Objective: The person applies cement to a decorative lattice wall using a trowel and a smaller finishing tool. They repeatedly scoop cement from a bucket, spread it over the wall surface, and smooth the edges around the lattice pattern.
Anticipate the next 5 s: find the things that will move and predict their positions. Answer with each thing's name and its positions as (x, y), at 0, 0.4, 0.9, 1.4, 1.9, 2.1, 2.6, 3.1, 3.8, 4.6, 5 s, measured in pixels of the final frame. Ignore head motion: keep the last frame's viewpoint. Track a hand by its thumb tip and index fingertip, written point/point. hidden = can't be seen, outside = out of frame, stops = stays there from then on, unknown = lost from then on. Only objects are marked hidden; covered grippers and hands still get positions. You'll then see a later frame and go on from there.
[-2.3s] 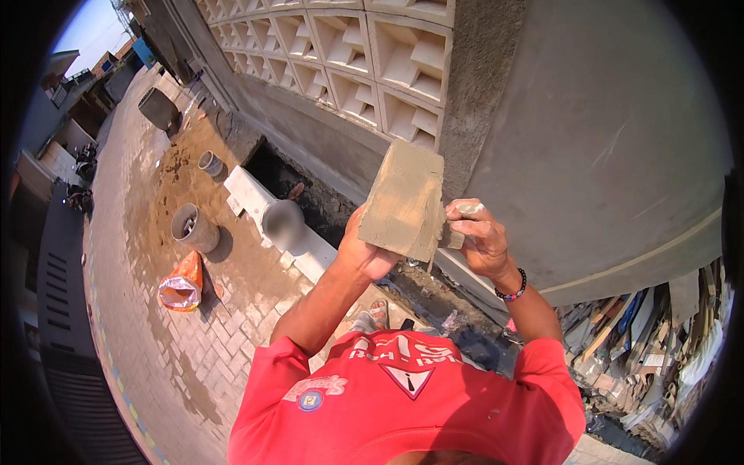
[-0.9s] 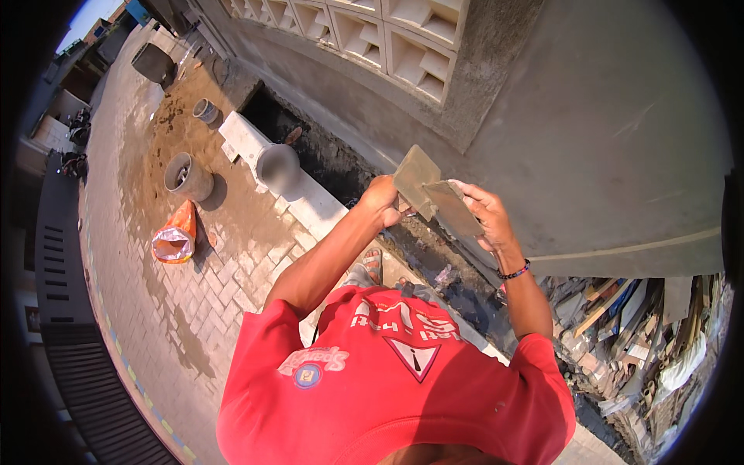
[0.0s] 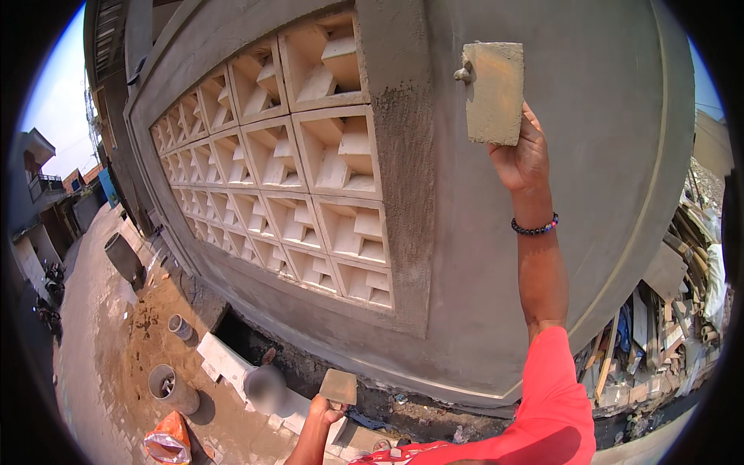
small wooden finishing float: (493, 93) outside outside (447, 73) outside outside (438, 50) (455, 98) (461, 50) (455, 16) (433, 65)
flat metal cement trowel: (338, 387) (320, 398) (331, 393) (331, 391) (331, 393) (332, 395) (336, 391) (333, 391) (334, 392) (352, 382) (365, 374)
left hand: (330, 382)/(336, 380) (309, 393)/(315, 391) (321, 390)/(325, 388) (321, 386)/(327, 384) (322, 389)/(325, 387) (322, 392)/(327, 389) (327, 388)/(331, 386) (323, 387)/(328, 385) (326, 387)/(330, 386) (344, 380)/(349, 378) (355, 371)/(360, 369)
right hand: (519, 103)/(501, 86) outside outside (462, 64)/(463, 42) outside outside (449, 48)/(452, 29) (464, 105)/(474, 79) (463, 51)/(473, 32) (470, 13)/outside outside

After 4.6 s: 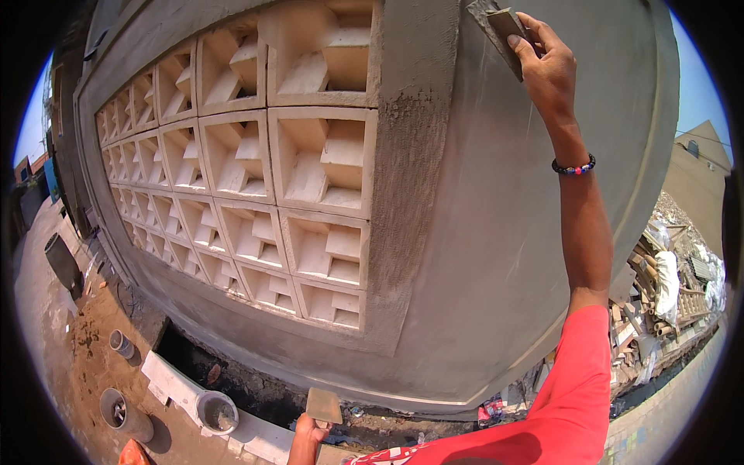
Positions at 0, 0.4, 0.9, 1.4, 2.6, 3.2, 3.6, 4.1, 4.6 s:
small wooden finishing float: (498, 35) (465, 79) (420, 141) outside (489, 118) outside (431, 24) outside outside
flat metal cement trowel: (323, 406) (336, 395) (330, 397) (318, 399) (322, 399) stops
right hand: (516, 37)/(517, 16) outside (451, 134)/(435, 110) outside (501, 121)/(501, 102) outside (459, 14)/outside outside outside

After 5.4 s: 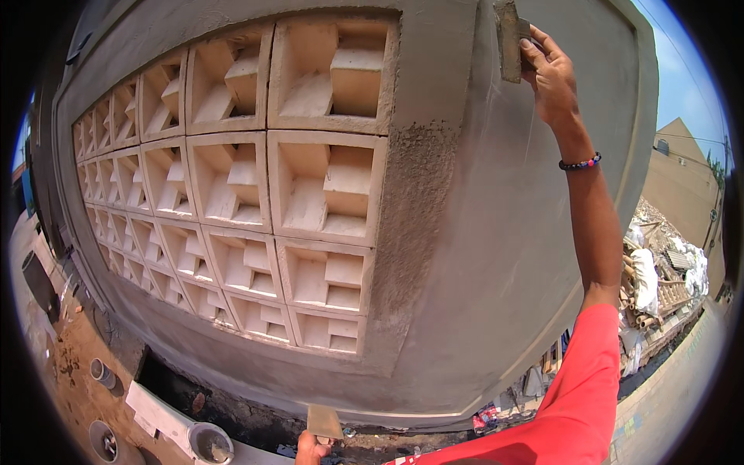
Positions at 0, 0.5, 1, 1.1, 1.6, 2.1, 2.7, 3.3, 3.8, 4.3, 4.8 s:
small wooden finishing float: (510, 42) (489, 14) (471, 84) (468, 113) (490, 120) (441, 159) (462, 172) (493, 30) (437, 169) outside (432, 179)
right hand: (524, 42)/(519, 28) outside (484, 85)/(483, 72) (482, 113)/(480, 99) (504, 135)/(508, 112) (460, 169)/(461, 145) (473, 172)/(471, 158) (489, 13)/outside (455, 171)/(448, 146) outside (454, 170)/(440, 151)

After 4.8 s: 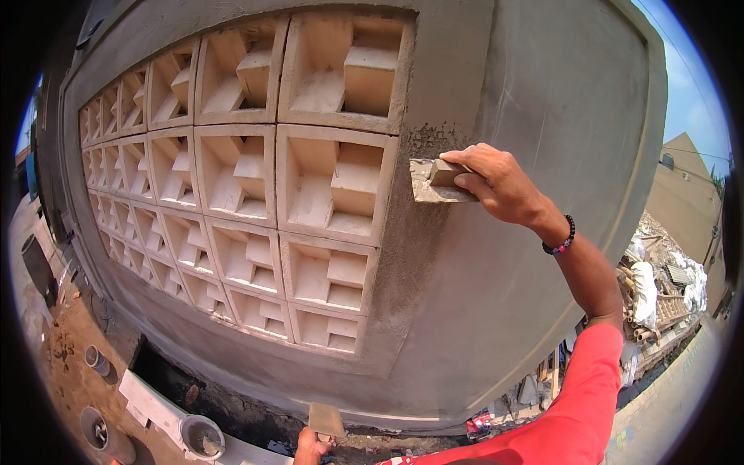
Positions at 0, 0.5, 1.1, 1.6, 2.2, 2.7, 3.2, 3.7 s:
small wooden finishing float: (442, 180) (512, 19) (489, 79) (486, 174) (512, 68) (438, 103) (483, 84) (514, 110)
left hand: (315, 417)/(320, 415) (307, 421)/(313, 420) (314, 421)/(319, 418) (304, 426)/(309, 425) (304, 429)/(309, 427) (310, 424)/(315, 423) (314, 423)/(319, 420) (320, 423)/(323, 420)
right hand: (464, 172)/(451, 152) (531, 1)/outside (502, 79)/(499, 72) (504, 175)/(492, 159) (524, 71)/(517, 61) (453, 120)/(457, 101) (496, 84)/(497, 71) (531, 117)/(535, 94)

